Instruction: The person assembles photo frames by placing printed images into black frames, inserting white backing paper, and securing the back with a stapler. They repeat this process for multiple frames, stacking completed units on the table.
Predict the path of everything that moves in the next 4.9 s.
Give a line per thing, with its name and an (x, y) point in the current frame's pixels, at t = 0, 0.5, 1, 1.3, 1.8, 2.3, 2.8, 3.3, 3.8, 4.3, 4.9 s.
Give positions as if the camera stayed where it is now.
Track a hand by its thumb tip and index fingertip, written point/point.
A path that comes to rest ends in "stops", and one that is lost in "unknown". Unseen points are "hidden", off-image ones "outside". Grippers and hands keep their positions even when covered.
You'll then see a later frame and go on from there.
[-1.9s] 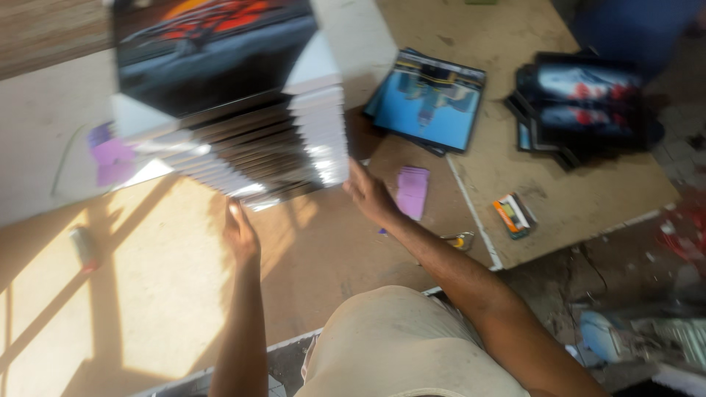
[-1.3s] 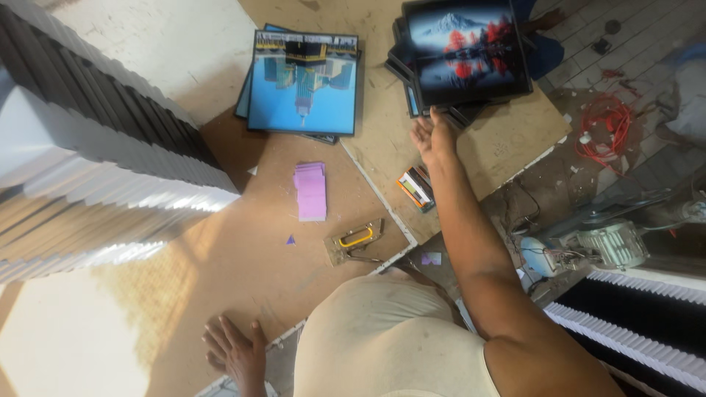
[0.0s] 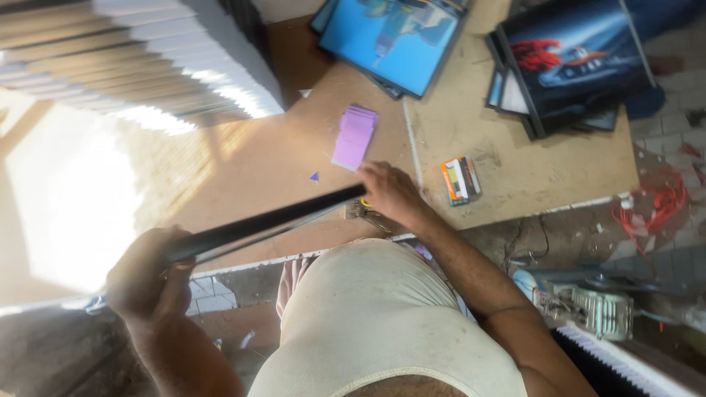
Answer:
black frame with mountain and red trees print: (265, 224) outside outside outside outside (195, 320) (226, 246) (210, 218) (153, 246) stops
metal staple gun with yellow handle: (366, 213) (366, 213) (366, 213) (366, 213) (366, 213) (366, 213) (389, 205) (374, 209) (303, 238) (297, 243) (292, 246)
white and purple paper corner protector: hidden (351, 163) (246, 222) (218, 248) (223, 249) (226, 275) (268, 245) (294, 225) (289, 230) stops
left hand: (184, 253)/(170, 238) (177, 288)/(169, 266) (209, 265)/(181, 235) (202, 265)/(173, 235) (212, 266)/(202, 259) (223, 276)/(227, 249) (264, 258)/(257, 247) (297, 236)/(291, 227) (295, 242)/(288, 234) stops
right hand: (362, 193)/(359, 171) (359, 165)/(356, 166) (261, 244)/(263, 229) (250, 249)/(249, 237) (244, 262)/(244, 242) (222, 263)/(236, 274) (370, 224)/(378, 200) (370, 222)/(381, 209) (306, 243)/(327, 236) (302, 247)/(324, 242) (303, 247)/(322, 240)

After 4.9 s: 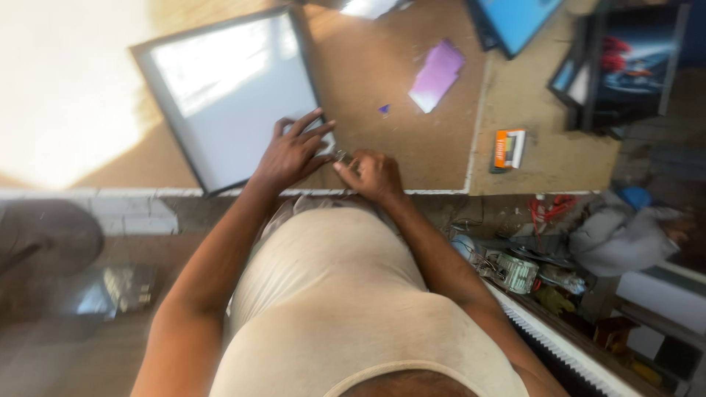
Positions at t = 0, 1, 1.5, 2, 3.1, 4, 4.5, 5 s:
black frame with mountain and red trees print: (232, 99) (255, 137) (235, 144) (211, 137) (234, 129) (248, 89) stops
metal staple gun with yellow handle: (346, 160) (385, 145) (385, 145) (385, 145) (385, 145) (375, 130) (359, 134) (358, 137)
white and purple paper corner protector: (327, 143) (382, 112) (356, 154) hidden hidden hidden hidden hidden
white and purple paper corner protector: hidden (437, 71) (427, 41) (309, 125) (317, 146) (335, 115) (340, 120) (336, 122)
left hand: (331, 159)/(322, 146) (213, 188)/(219, 181) (296, 145)/(284, 100) (295, 137)/(265, 85) (306, 160)/(308, 121) (336, 137)/(328, 129) stops
right hand: (337, 164)/(356, 164) (429, 93)/(442, 81) (459, 72)/(452, 75) (338, 132)/(348, 116) (308, 112)/(324, 134) (373, 142)/(389, 140) (353, 144)/(373, 145) (348, 144)/(369, 147)

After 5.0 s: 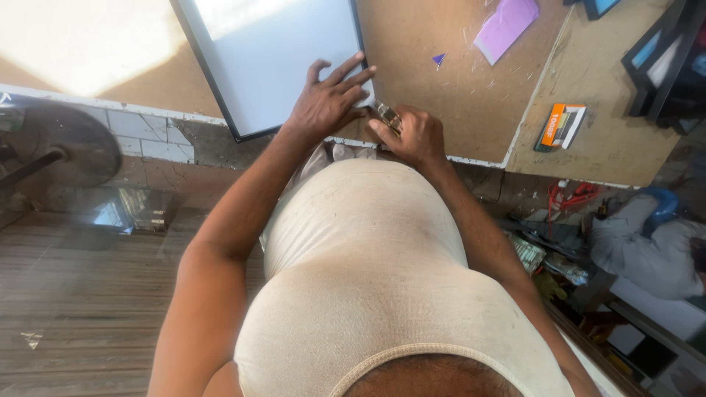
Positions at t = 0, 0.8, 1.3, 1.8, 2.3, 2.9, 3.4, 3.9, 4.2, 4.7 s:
black frame with mountain and red trees print: (276, 50) (235, 37) (239, 95) (175, 108) (208, 110) (226, 107) (223, 45) (234, 49) (234, 52) (241, 55)
metal staple gun with yellow handle: (388, 116) (418, 110) (418, 110) (418, 110) (418, 110) (418, 95) (417, 82) (383, 92) (358, 87) (354, 88)
white and purple paper corner protector: (366, 95) (386, 60) (391, 100) hidden hidden hidden hidden hidden hidden hidden
white and purple paper corner protector: hidden (461, 28) outside (304, 89) (306, 102) (334, 129) (333, 64) (339, 67) stops
left hand: (367, 115)/(358, 99) (227, 146)/(212, 141) (293, 102)/(253, 35) (284, 111)/(234, 38) (299, 128)/(268, 99) (328, 152)/(324, 95) (339, 85)/(321, 74) (343, 88)/(329, 77) stops
right hand: (376, 122)/(397, 128) (461, 40)/(470, 31) (520, 25)/(509, 27) (353, 104)/(375, 73) (338, 139)/(355, 88) (321, 84)/(333, 108) (396, 113)/(418, 79) (373, 108)/(400, 108) (349, 105)/(380, 96) (344, 99)/(373, 101)

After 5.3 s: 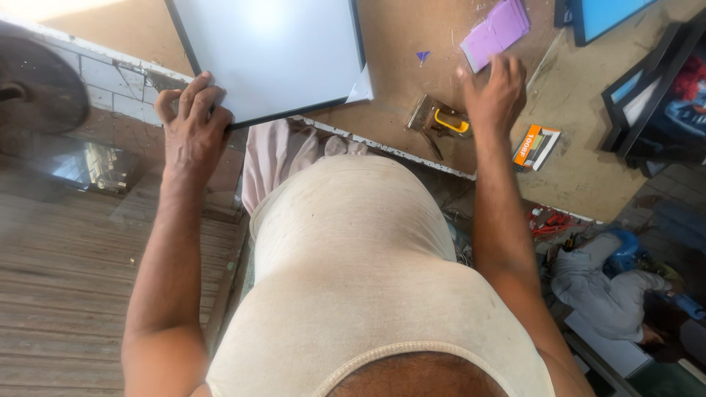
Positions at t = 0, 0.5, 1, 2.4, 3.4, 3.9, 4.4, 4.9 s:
black frame with mountain and red trees print: (270, 44) (264, 130) (238, 105) (278, 77) (274, 30) (275, 30) (283, 20) (394, 39)
metal staple gun with yellow handle: (440, 120) (440, 120) (440, 120) (440, 120) (388, 110) (377, 109) (440, 132) hidden
white and purple paper corner protector: hidden (98, 142) (90, 115) (146, 51) (228, 111) (228, 110) (221, 113) outside
white and purple paper corner protector: hidden hidden hidden hidden hidden hidden outside (249, 175)
white and purple paper corner protector: (361, 88) (405, 124) hidden hidden hidden hidden hidden (484, 177)
white and purple paper corner protector: hidden (519, 50) (395, 64) (348, 88) (362, 89) (361, 90) (361, 100) outside
left hand: (233, 120)/(224, 124) (318, 133)/(298, 98) (352, 131)/(317, 43) (332, 107)/(340, 62) (366, 108)/(354, 96) (366, 106)/(358, 93) (317, 113)/(309, 108) (207, 40)/outside
right hand: (462, 75)/(487, 65) (517, 59)/(519, 58) (426, 104)/(453, 80) (399, 59)/(401, 80) (381, 121)/(398, 127) (364, 114)/(386, 122) (426, 129)/(450, 128) (511, 179)/(489, 109)

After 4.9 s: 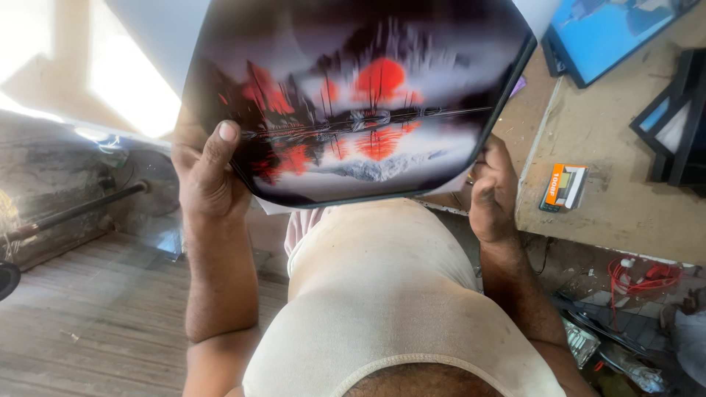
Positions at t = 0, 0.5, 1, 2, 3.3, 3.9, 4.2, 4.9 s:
black frame with mountain and red trees print: (359, 99) (365, 108) (371, 98) (409, 91) (447, 110) outside outside outside
white and purple paper corner protector: (160, 39) (186, 30) (295, 98) (483, 216) (502, 248) outside outside outside
white and purple paper corner protector: (270, 206) (284, 232) (364, 171) outside outside hidden hidden hidden
white and purple paper corner protector: (452, 185) (478, 205) (417, 136) outside outside hidden hidden hidden
white and purple paper corner protector: (537, 13) outside (427, 72) (283, 205) (295, 201) (301, 69) outside outside
left hand: (233, 124)/(221, 62) (251, 151)/(226, 80) (321, 165)/(181, 115) (228, 148)/(274, 91) (220, 144)/(308, 85) (287, 110)/outside outside outside
right hand: (488, 185)/(467, 133) (532, 173)/(482, 138) (460, 183)/(477, 156) (559, 200)/(506, 140) (599, 279)/(543, 174) outside unknown

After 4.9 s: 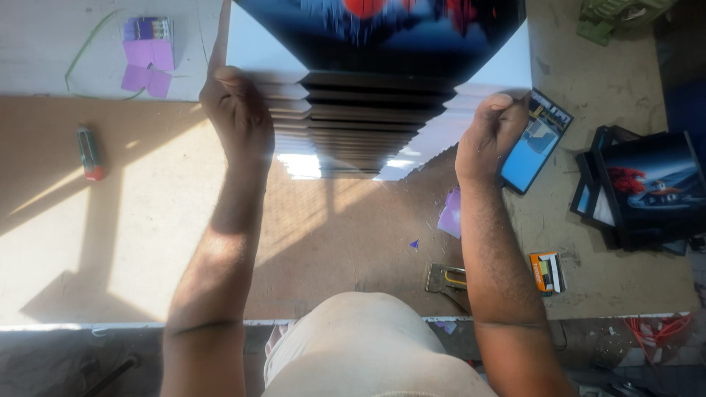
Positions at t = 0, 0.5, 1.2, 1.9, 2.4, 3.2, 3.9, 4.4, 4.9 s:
black frame with mountain and red trees print: (377, 24) (387, 13) (383, 6) (358, 8) hidden hidden hidden hidden hidden
black frame with house and red tree print: (656, 187) (656, 187) (656, 187) (656, 187) (656, 187) outside (500, 244) (476, 268) (484, 252)
white and purple paper corner protector: (502, 68) (511, 46) (503, 42) (466, 50) hidden hidden hidden hidden hidden
white and purple paper corner protector: (260, 50) (258, 24) (261, 15) (257, 5) hidden hidden hidden hidden hidden
white and purple paper corner protector: hidden hidden hidden hidden hidden hidden hidden (462, 211) (534, 220)
left hand: (231, 74)/(258, 82) (284, 81)/(268, 53) (256, 48)/(227, 10) (308, 188)/(301, 179) (326, 230)/(323, 227) (428, 239)/(426, 236) (395, 221)/(384, 214) (417, 233)/(418, 218) (412, 229)/(415, 210)
right hand: (501, 96)/(482, 107) (474, 103)/(489, 69) (500, 77)/(493, 83) (417, 187)/(427, 176) (594, 261)/(584, 258) (658, 308)/(639, 299) (501, 284)/(508, 257) (466, 221)/(467, 220) (544, 242)/(545, 240)

